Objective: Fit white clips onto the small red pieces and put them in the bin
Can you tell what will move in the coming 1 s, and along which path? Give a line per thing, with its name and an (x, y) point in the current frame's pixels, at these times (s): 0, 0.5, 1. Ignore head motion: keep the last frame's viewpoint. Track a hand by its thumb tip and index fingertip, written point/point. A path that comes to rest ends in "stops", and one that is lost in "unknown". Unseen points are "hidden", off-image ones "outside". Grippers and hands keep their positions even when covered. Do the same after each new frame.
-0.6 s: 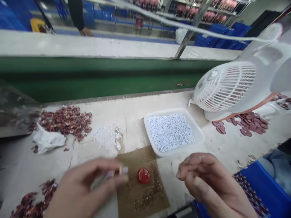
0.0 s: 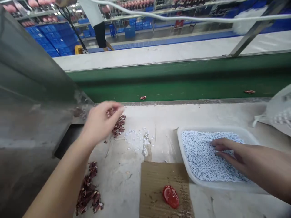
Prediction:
left hand: (126, 113)/(122, 112) (100, 208)/(106, 197) (102, 189)/(113, 180)
right hand: (219, 149)/(214, 146) (223, 152)/(219, 151) (222, 148)/(215, 147)

